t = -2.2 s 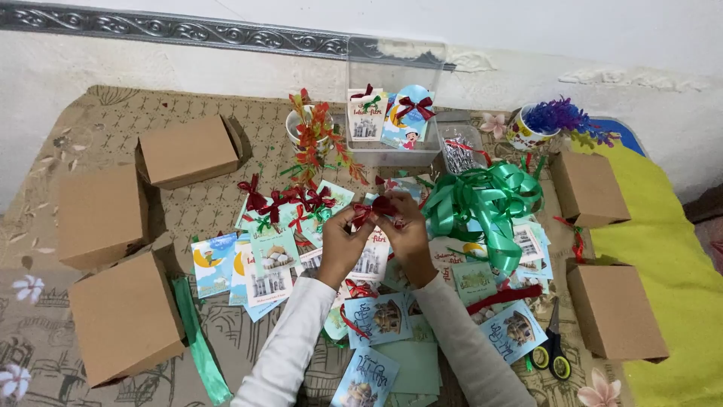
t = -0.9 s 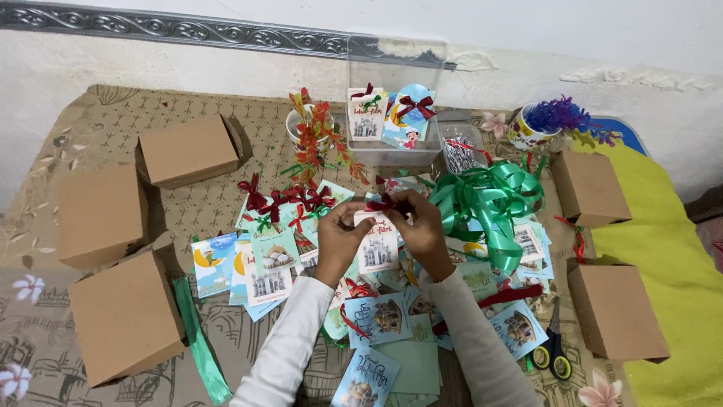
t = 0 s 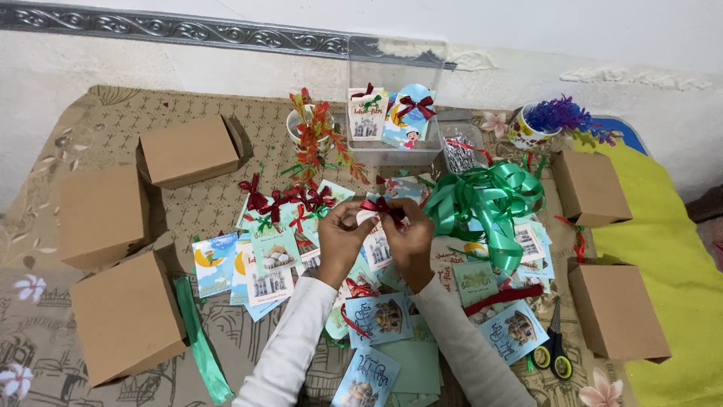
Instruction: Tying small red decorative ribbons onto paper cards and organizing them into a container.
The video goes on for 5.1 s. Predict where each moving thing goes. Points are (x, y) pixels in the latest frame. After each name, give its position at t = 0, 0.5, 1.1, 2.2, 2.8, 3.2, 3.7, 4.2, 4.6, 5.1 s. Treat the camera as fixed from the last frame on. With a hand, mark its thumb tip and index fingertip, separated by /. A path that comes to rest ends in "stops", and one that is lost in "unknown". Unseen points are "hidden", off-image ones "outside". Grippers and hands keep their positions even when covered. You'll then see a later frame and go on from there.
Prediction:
left hand: (375, 221)/(364, 207) (370, 221)/(365, 204) (369, 216)/(364, 200) (368, 216)/(366, 198) (357, 215)/(370, 196) (375, 219)/(371, 204) (378, 219)/(371, 204) (372, 210)/(363, 197) (374, 212)/(363, 199) (376, 216)/(363, 198)
right hand: (381, 214)/(387, 205) (382, 213)/(386, 204) (376, 214)/(378, 204) (384, 210)/(379, 205) (384, 210)/(379, 204) (381, 209)/(383, 202) (378, 210)/(383, 199) (400, 195)/(392, 190) (377, 219)/(380, 206) (375, 219)/(373, 212)

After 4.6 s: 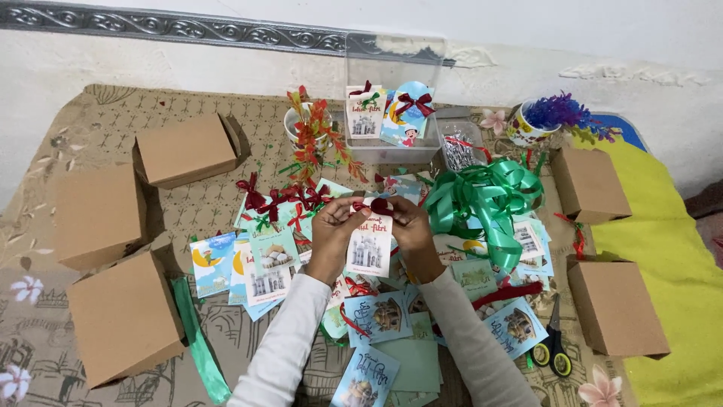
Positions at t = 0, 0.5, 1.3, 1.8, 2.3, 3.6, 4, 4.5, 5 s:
left hand: (374, 211)/(363, 198) (375, 215)/(363, 197) (375, 213)/(360, 190) (361, 212)/(355, 199) (372, 214)/(361, 188) (372, 215)/(358, 190) (360, 211)/(339, 192) (365, 209)/(346, 188) (371, 217)/(360, 190)
right hand: (376, 218)/(379, 204) (374, 218)/(373, 211) (382, 215)/(375, 211) (369, 217)/(371, 213) (374, 211)/(366, 218) (379, 224)/(372, 227) (375, 218)/(370, 204) (375, 207)/(376, 196) (375, 212)/(377, 199)

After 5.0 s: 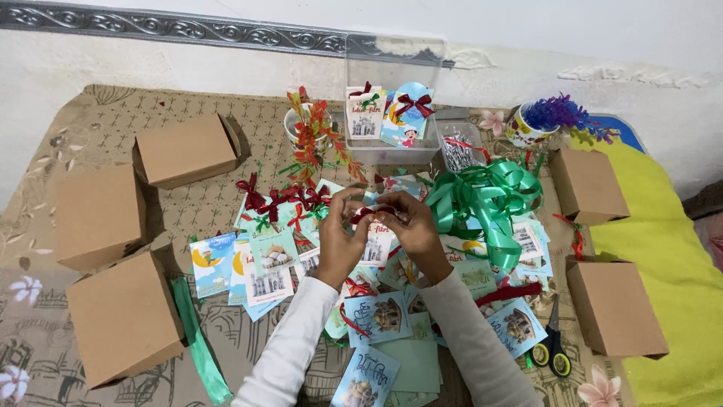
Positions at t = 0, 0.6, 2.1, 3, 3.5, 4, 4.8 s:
white Idul Fitri card: (374, 240) (376, 241) (361, 225) (408, 119) (374, 123) (366, 122) (366, 122)
wide dark red ribbon bow: (372, 211) (374, 214) (358, 201) (415, 98) (378, 107) (367, 106) (367, 106)
left hand: (372, 217)/(361, 190) (374, 218)/(362, 189) (361, 211)/(344, 197) (375, 222)/(370, 205) stops
right hand: (376, 211)/(377, 199) (378, 213)/(381, 202) (368, 216)/(375, 198) (430, 124)/(433, 128) (397, 130)/(392, 130) (390, 123)/(383, 125) (474, 116)/(474, 119)

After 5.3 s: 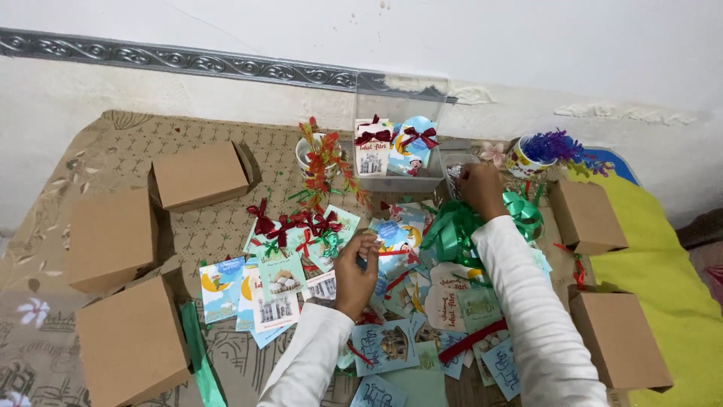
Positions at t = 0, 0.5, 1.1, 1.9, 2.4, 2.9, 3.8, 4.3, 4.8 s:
pale green mosque card: hidden hidden (372, 303) (372, 303) (372, 303) (372, 303) (372, 303) (365, 292) (378, 268)
thin silver twist tie: hidden (473, 171) (410, 217) (377, 245) (377, 244) (375, 243) (332, 234) (332, 237) hidden
left hand: (374, 249)/(379, 241) (373, 249)/(378, 240) (379, 243)/(376, 229) (369, 236)/(369, 234) (365, 234)/(364, 233) (362, 235)/(361, 232) (332, 222)/(335, 218) (335, 223)/(339, 221) (374, 250)/(370, 239)
right hand: (461, 179)/(462, 179) (476, 169)/(472, 168) (416, 217)/(411, 212) (386, 249)/(379, 246) (386, 248)/(382, 247) (381, 252)/(381, 246) (366, 263)/(361, 262) (363, 266)/(365, 266) (401, 241)/(403, 245)

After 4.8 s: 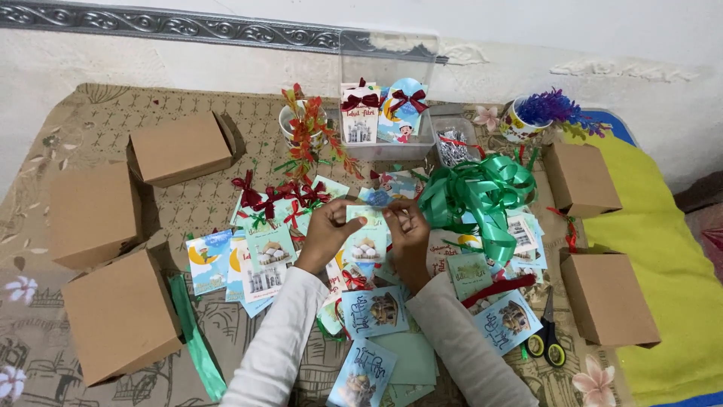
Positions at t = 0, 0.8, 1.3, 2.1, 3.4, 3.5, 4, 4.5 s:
small dark red ribbon bow: (296, 192) (296, 192) (296, 192) (293, 190) (372, 203) (371, 205) stops
left hand: (363, 219)/(358, 209) (367, 219)/(362, 203) (361, 221)/(369, 214) (364, 233)/(367, 224) (369, 214)/(366, 203) (367, 213)/(364, 203) (360, 213)/(363, 202) (370, 215)/(362, 196)
right hand: (389, 208)/(391, 213) (385, 209)/(385, 211) (385, 201)/(383, 194) (295, 199)/(304, 187) (374, 207)/(374, 211) (375, 209)/(373, 214) (379, 207)/(377, 216) (384, 205)/(382, 212)

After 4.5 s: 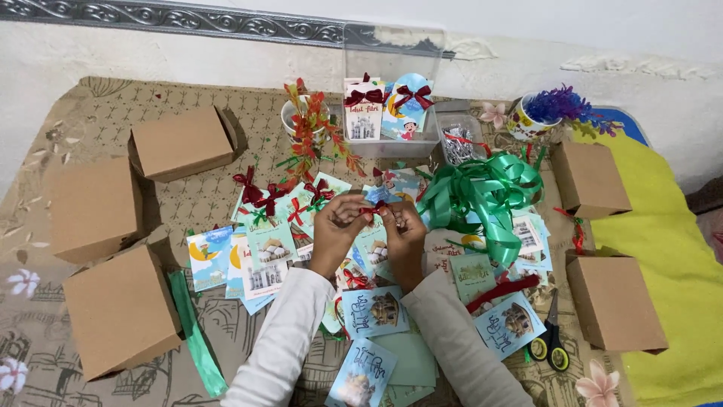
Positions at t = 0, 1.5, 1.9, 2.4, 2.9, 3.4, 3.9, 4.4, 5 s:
left hand: (372, 215)/(364, 195) (367, 213)/(362, 203) (365, 210)/(359, 204) (364, 209)/(357, 204) (362, 210)/(358, 203) (364, 213)/(359, 207) (366, 213)/(357, 202) (364, 212)/(352, 200) (367, 216)/(348, 209)
right hand: (386, 205)/(384, 212) (375, 217)/(379, 213) (374, 220)/(377, 214) (376, 214)/(383, 204) (374, 215)/(375, 204) (372, 218)/(377, 200) (375, 216)/(381, 199) (370, 218)/(378, 198) (368, 220)/(364, 195)

